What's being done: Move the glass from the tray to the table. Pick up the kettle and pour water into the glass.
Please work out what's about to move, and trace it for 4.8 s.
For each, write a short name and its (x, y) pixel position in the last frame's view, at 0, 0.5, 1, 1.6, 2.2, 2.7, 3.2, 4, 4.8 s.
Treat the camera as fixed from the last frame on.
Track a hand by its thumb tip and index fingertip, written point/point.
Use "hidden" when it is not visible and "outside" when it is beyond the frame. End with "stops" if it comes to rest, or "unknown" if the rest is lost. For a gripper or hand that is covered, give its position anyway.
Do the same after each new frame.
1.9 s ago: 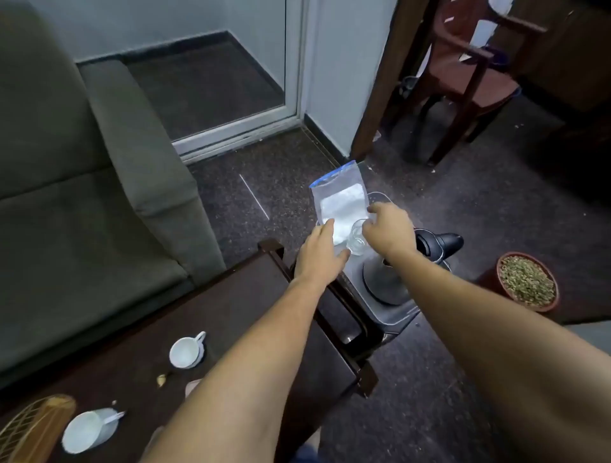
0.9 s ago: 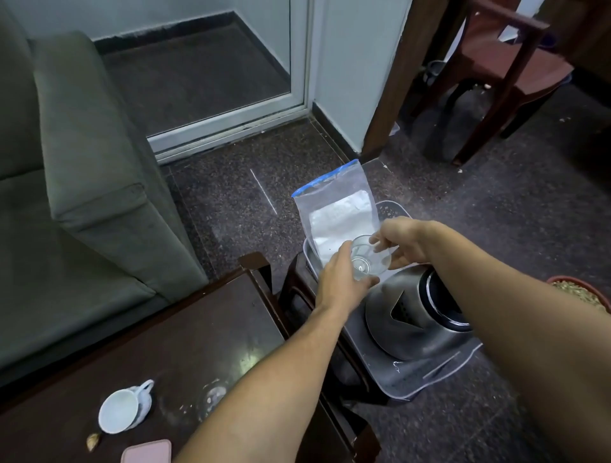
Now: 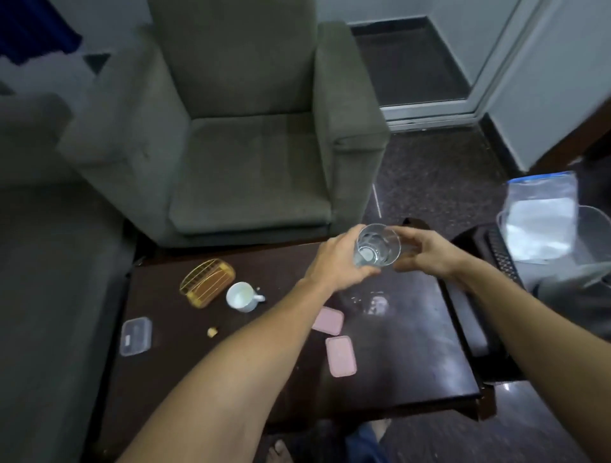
clear drinking glass: (376, 246) (267, 310) (242, 328) (274, 332) (272, 324) stops
steel kettle with black lid and handle: (576, 304) (576, 304) (576, 304) (576, 304) (576, 304) (576, 304) (576, 304) (576, 304) (605, 292)
left hand: (381, 272)/(369, 229) (269, 334)/(258, 296) (243, 351)/(228, 312) (272, 352)/(259, 317) (268, 349)/(247, 306) (267, 294)/(264, 262) (534, 235)/(528, 201) outside/(599, 290) outside/(597, 241)
right hand: (398, 273)/(380, 235) (280, 332)/(269, 302) (250, 344)/(240, 315) (284, 347)/(270, 320) (284, 342)/(273, 314) (293, 301)/(289, 291) (541, 248)/(510, 238) outside outside

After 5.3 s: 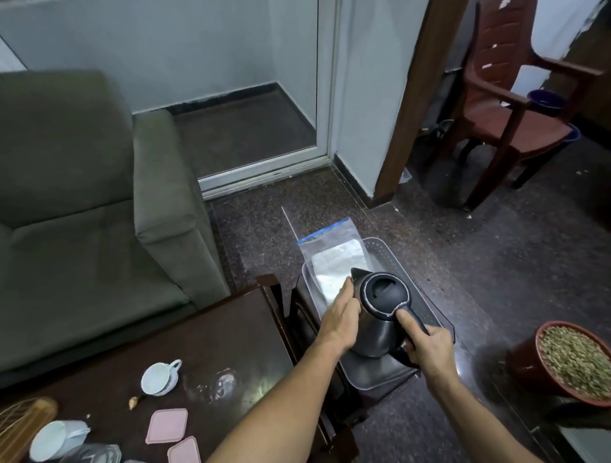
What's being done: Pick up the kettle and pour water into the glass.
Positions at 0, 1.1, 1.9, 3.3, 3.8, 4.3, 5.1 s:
steel kettle with black lid and handle: (380, 313) (64, 413) outside outside stops
left hand: (354, 303)/(350, 276) outside outside outside outside outside outside
right hand: (395, 313)/(412, 346) outside outside outside outside outside outside

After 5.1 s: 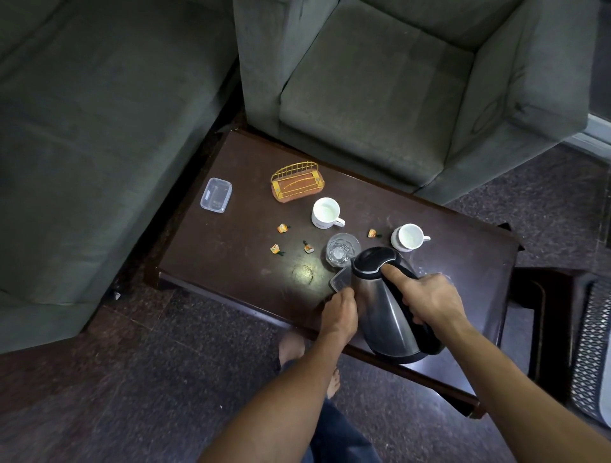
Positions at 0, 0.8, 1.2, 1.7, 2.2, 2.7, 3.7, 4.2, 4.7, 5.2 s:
left hand: (346, 295)/(347, 300) (347, 294)/(349, 301) (348, 295)/(348, 301) (347, 305)/(348, 303) (348, 295)/(347, 299) (348, 306)/(351, 308) (347, 299)/(353, 307) (349, 308)/(351, 308) (351, 295)/(351, 300) (349, 297)/(349, 302)

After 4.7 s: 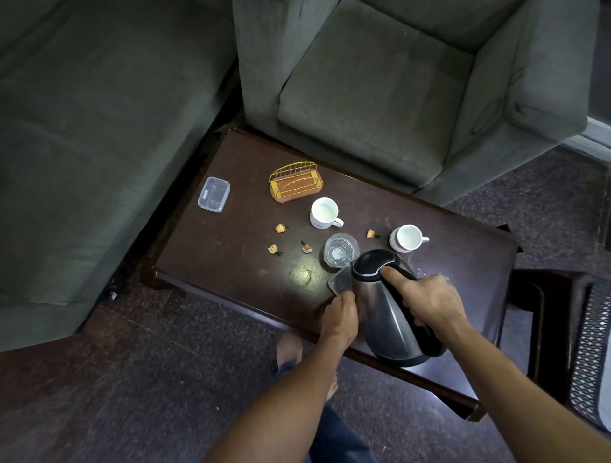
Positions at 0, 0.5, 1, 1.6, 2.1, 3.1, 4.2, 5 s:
steel kettle with black lid and handle: (387, 307) (387, 308) (386, 307) (386, 308) (387, 306) (386, 306) (507, 332) outside
left hand: (349, 296)/(349, 301) (347, 298)/(347, 303) (346, 305)/(346, 304) (346, 307)/(349, 307) (346, 297)/(346, 301) (345, 304)/(353, 311) (479, 297)/(489, 291) outside
right hand: (385, 262)/(404, 305) (384, 262)/(402, 306) (382, 262)/(401, 305) (381, 263)/(401, 306) (382, 261)/(401, 304) (381, 261)/(401, 302) (571, 366)/(571, 399) outside

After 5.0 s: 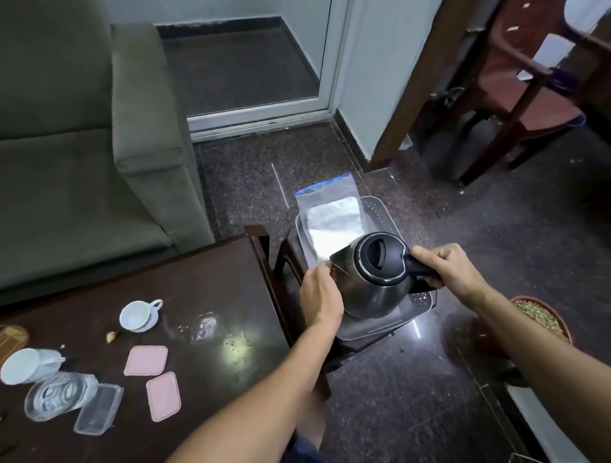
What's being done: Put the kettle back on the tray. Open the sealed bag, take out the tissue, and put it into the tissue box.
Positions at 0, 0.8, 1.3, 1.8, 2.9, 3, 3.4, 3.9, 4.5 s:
clear zip bag with blue seal: (331, 215) (331, 215) (338, 223) (296, 191) hidden hidden hidden hidden outside
white tissues: (335, 226) (335, 226) (335, 226) (298, 194) hidden hidden hidden hidden hidden
left hand: (322, 266)/(336, 268) (310, 253)/(317, 248) (312, 194)/(309, 189) (289, 159)/(289, 153) unknown
right hand: (411, 247)/(433, 276) (404, 214)/(410, 245) (327, 195)/(324, 171) (298, 156)/(302, 159) unknown

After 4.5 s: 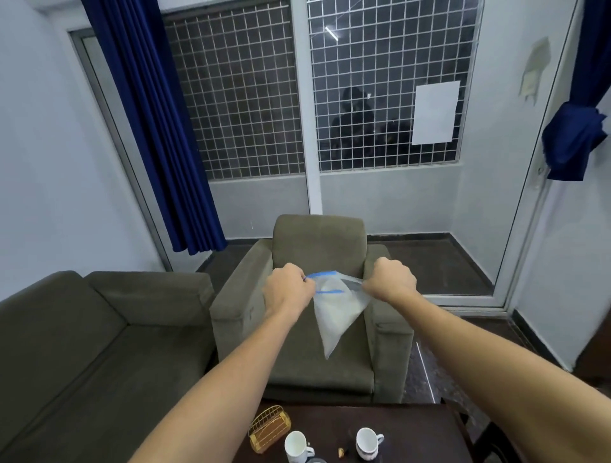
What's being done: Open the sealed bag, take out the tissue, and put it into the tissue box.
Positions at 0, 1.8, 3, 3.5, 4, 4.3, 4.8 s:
clear zip bag with blue seal: (337, 307) (320, 315) (314, 311) (367, 364) (442, 441) outside (430, 457)
white tissues: (337, 317) (322, 323) (330, 304) (450, 304) (466, 395) (471, 430) (417, 388)
left hand: (299, 285)/(302, 295) (337, 285)/(336, 296) (283, 307)/(291, 309) (338, 355)/(342, 360) (415, 415)/(417, 423) (415, 451)/(420, 459) (381, 366)/(398, 384)
right hand: (371, 284)/(379, 282) (334, 298)/(338, 296) (349, 300)/(344, 298) (465, 314)/(456, 311) (473, 403)/(467, 402) (479, 435)/(472, 430) (425, 389)/(418, 387)

